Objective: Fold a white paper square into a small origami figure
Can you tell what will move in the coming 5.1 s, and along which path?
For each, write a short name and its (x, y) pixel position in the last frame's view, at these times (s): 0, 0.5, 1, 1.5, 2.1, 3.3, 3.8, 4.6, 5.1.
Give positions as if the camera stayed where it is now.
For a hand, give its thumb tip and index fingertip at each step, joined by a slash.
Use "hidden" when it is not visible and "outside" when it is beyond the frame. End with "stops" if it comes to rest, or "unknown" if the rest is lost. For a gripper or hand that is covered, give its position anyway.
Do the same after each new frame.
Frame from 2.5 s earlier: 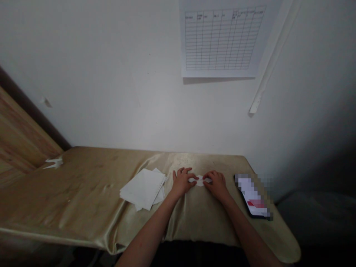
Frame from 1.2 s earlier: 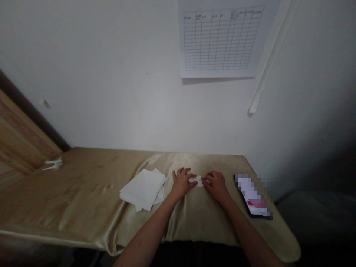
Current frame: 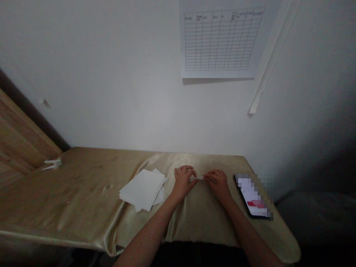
left hand: (197, 181)/(196, 177) (198, 182)/(200, 179) (199, 184)/(200, 182) (199, 187)/(201, 183) (200, 185)/(200, 184) (200, 184)/(200, 180) stops
right hand: (206, 177)/(204, 177) (208, 179)/(204, 178) (206, 184)/(204, 184) (206, 182)/(203, 182) (205, 185)/(204, 184) (206, 181)/(206, 184) (205, 180)/(205, 184) (205, 181)/(205, 181) (207, 182)/(205, 179)

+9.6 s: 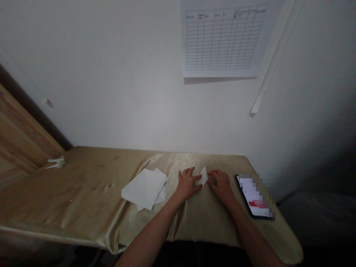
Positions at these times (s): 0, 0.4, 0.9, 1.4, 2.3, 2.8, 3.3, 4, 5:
left hand: (201, 187)/(202, 177) (196, 182)/(201, 179) (198, 185)/(200, 178) (199, 184)/(200, 179) (200, 181)/(199, 180) (199, 181)/(199, 179) (199, 182)/(199, 178) (200, 182)/(200, 178) (196, 183)/(199, 178)
right hand: (209, 181)/(207, 176) (208, 183)/(204, 180) (206, 183)/(203, 181) (205, 183)/(203, 183) (205, 179)/(204, 181) (205, 179)/(205, 181) (205, 180)/(205, 181) (204, 179)/(204, 179) (210, 181)/(203, 179)

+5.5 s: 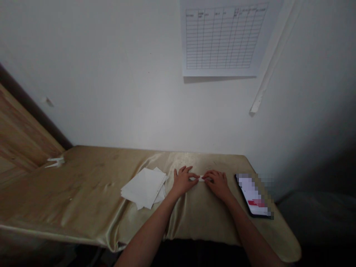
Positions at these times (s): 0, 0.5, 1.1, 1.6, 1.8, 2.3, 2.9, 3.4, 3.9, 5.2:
left hand: (198, 181)/(199, 177) (200, 182)/(198, 177) (196, 181)/(198, 177) (194, 182)/(198, 176) (194, 182)/(198, 175) (194, 182)/(198, 175) (196, 179)/(196, 167) (200, 177)/(200, 177) stops

